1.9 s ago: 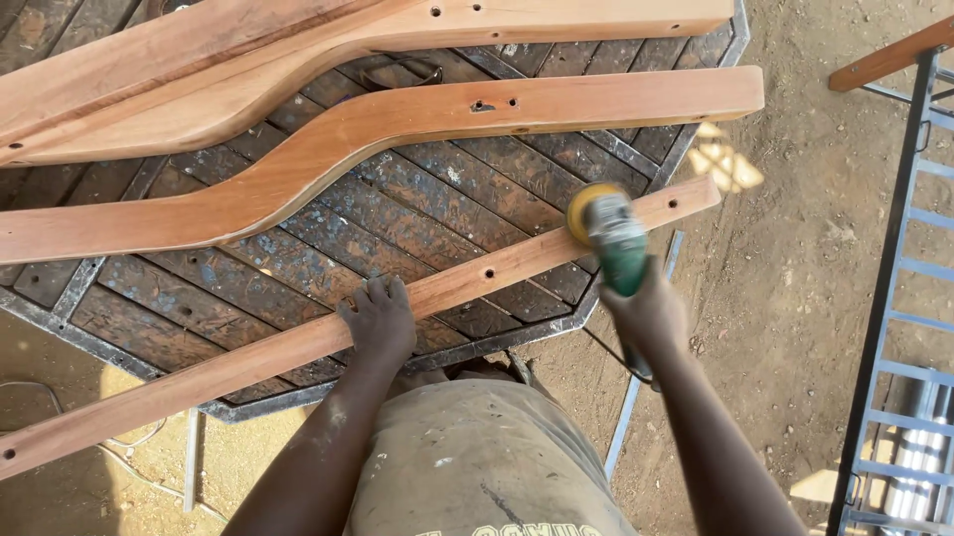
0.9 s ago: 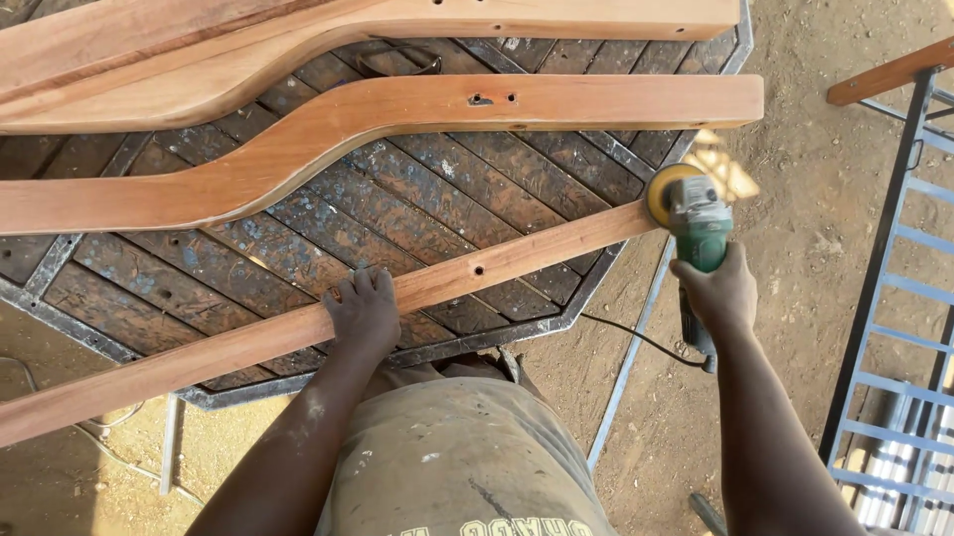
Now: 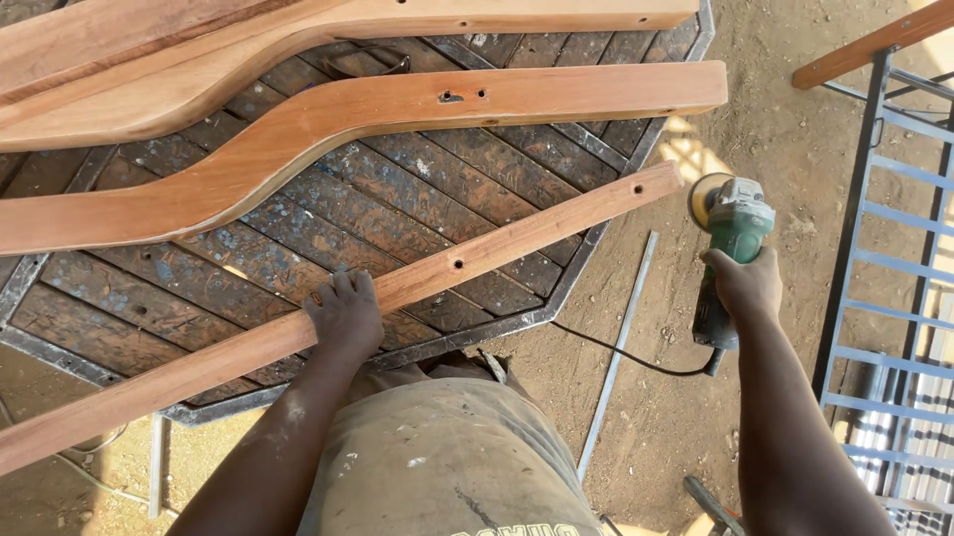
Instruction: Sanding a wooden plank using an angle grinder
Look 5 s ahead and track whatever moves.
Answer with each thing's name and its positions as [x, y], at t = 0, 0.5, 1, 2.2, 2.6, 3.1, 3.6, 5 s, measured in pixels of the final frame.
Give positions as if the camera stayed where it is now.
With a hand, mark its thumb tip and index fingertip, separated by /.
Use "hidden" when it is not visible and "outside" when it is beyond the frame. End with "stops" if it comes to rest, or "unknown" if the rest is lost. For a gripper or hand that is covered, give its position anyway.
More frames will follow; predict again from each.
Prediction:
green angle grinder with yellow sanding disc: [732, 250] [483, 289] [675, 271] [625, 406] [613, 411] [424, 371] [242, 454] [145, 469]
long straight wooden plank with drilled holes: [236, 353] [221, 362] [230, 357] [256, 334] [358, 309] [365, 311] [293, 340] [254, 354]
left hand: [372, 316]/[363, 284] [367, 308]/[363, 279] [371, 315]/[367, 280] [369, 317]/[350, 279] [417, 299]/[428, 263] [167, 389]/[116, 364] outside outside
right hand: [702, 255]/[744, 257] [479, 332]/[507, 297] [640, 272]/[668, 281] [614, 403]/[615, 403] [600, 409]/[601, 409] [393, 405]/[434, 372] [207, 495]/[266, 459] [100, 490]/[172, 465]

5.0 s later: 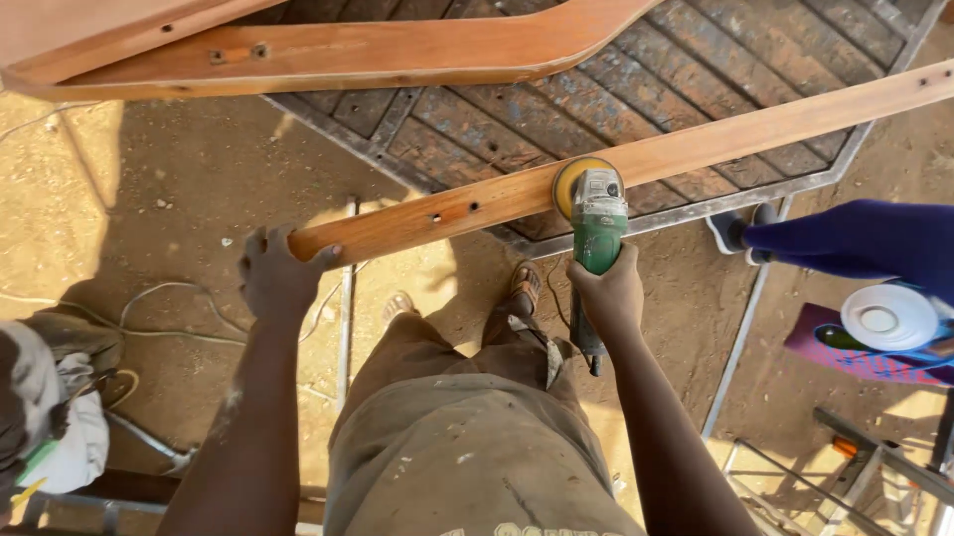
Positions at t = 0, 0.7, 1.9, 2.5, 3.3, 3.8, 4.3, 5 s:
green angle grinder with yellow sanding disc: [598, 250] [515, 282] [494, 257] [472, 262] [286, 285] [286, 280] [312, 290] [433, 300]
long straight wooden plank with drilled holes: [708, 143] [689, 153] [657, 154] [629, 159] [598, 163] [591, 164] [601, 165] [604, 167]
left hand: [339, 246]/[291, 229] [272, 263]/[261, 238] [274, 257]/[263, 239] [233, 238]/[272, 242] [199, 243]/[268, 237] [190, 239]/[273, 235] stops
right hand: [565, 264]/[608, 253] [487, 306]/[527, 286] [466, 281]/[507, 261] [440, 279]/[487, 263] [279, 324]/[316, 282] [278, 319]/[318, 275] [301, 333]/[342, 293] [405, 318]/[453, 299]

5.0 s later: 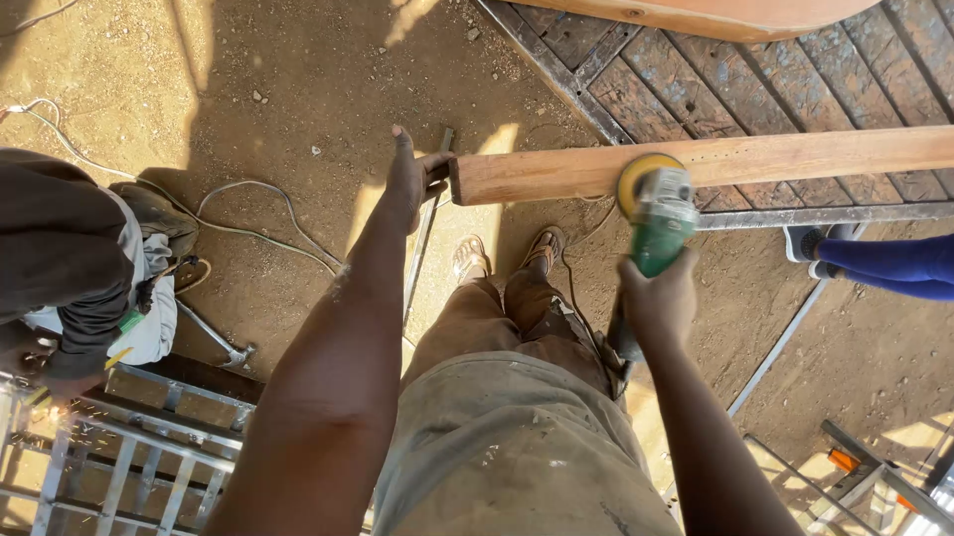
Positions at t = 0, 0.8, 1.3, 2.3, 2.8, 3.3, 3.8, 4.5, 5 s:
green angle grinder with yellow sanding disc: [653, 250] [697, 252] [587, 244] [669, 239] [511, 209] [731, 215] [545, 211] [888, 213] [838, 174]
long straight wooden plank with drilled holes: [894, 150] [920, 150] [923, 148] [910, 153] [917, 153] [931, 148] outside outside outside
left hand: [388, 133]/[455, 156] [387, 137]/[457, 160] [381, 141]/[454, 162] [378, 144]/[452, 160] [375, 147]/[460, 158] [381, 145]/[452, 159] [395, 145]/[451, 159] [469, 174]/[442, 164] [564, 196]/[505, 181]
right hand: [620, 262]/[671, 253] [664, 265]/[709, 258] [570, 280]/[609, 253] [639, 258]/[684, 244] [512, 256]/[542, 213] [694, 224]/[748, 225] [549, 258]/[577, 214] [855, 220]/[900, 220] [805, 200]/[846, 186]

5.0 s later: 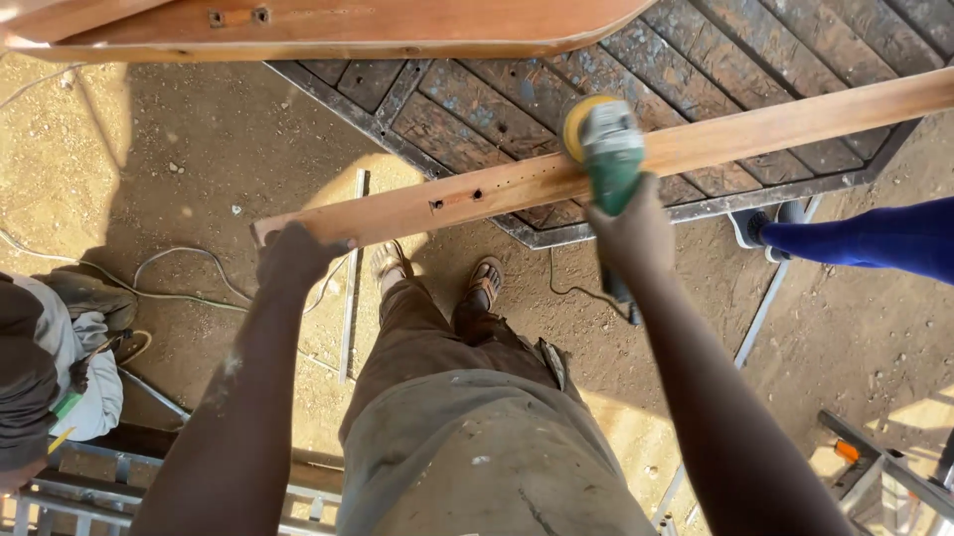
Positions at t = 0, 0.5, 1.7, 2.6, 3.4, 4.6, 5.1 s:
green angle grinder with yellow sanding disc: [613, 182] [584, 201] [724, 234] [694, 229] [341, 287] [464, 243] [307, 288]
long straight wooden plank with drilled holes: [730, 137] [732, 120] [735, 131] [716, 151] [627, 171] [593, 163] [613, 162]
left hand: [356, 241]/[305, 234] [357, 236]/[301, 227] [354, 244]/[309, 233] [355, 240]/[301, 228] [194, 263]/[223, 253] [168, 241]/[256, 235] [169, 244]/[254, 233]
right hand: [585, 213]/[628, 192] [569, 242]/[609, 206] [691, 242]/[743, 232] [666, 244]/[716, 226] [338, 331]/[378, 273] [434, 268]/[485, 248] [302, 336]/[342, 277]

